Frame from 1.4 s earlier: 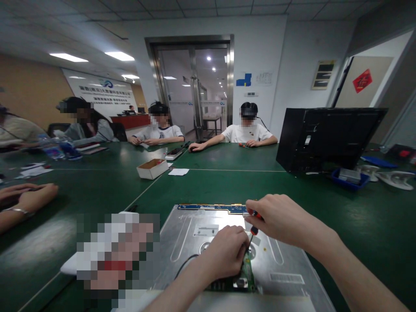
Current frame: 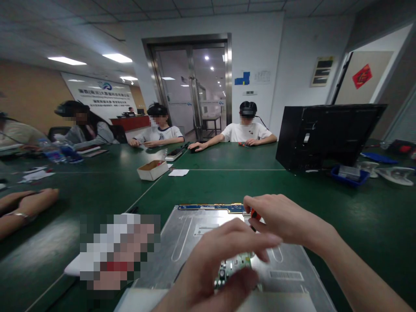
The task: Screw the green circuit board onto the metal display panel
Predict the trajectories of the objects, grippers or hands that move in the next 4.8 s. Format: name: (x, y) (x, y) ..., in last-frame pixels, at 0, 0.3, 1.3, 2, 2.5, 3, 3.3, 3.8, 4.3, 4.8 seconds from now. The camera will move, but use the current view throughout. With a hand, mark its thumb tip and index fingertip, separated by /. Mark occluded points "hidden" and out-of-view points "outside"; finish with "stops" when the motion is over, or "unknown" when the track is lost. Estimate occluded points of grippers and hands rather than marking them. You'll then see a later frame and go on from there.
right hand: (255, 220)/(252, 219) (254, 220)/(252, 219) (253, 219)/(251, 218) (245, 217)/(255, 220) (242, 226)/(252, 223) (241, 224)/(250, 222) (253, 224)/(250, 220) (255, 223)/(252, 218) stops

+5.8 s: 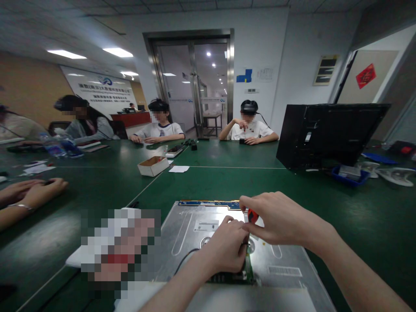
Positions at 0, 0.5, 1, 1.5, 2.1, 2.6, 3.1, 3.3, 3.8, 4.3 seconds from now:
right hand: (245, 224)/(247, 217) (244, 221)/(249, 218) (243, 218)/(249, 215) (244, 216)/(252, 214) (250, 220)/(249, 214) (247, 223)/(248, 214) (243, 222)/(247, 212) (252, 218)/(248, 213) (252, 221)/(245, 214) (246, 225)/(249, 215)

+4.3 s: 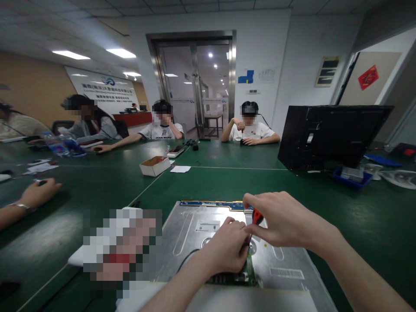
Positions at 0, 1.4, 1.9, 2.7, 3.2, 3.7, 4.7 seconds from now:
right hand: (248, 225)/(251, 216) (255, 219)/(252, 212) (254, 220)/(251, 213) (252, 221)/(251, 216) (250, 218)/(252, 212) (253, 215)/(252, 211) (255, 220)/(251, 213)

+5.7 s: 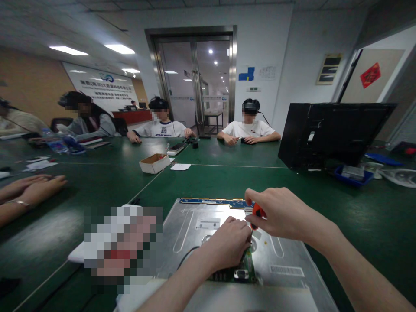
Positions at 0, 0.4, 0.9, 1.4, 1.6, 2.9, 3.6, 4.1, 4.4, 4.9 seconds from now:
right hand: (250, 215)/(251, 208) (250, 215)/(253, 209) (251, 213)/(255, 208) (250, 214)/(254, 209) (249, 214)/(254, 209) (250, 215)/(252, 210) (251, 215)/(255, 213) (252, 216)/(255, 212) (252, 216)/(255, 212) (257, 220)/(253, 217)

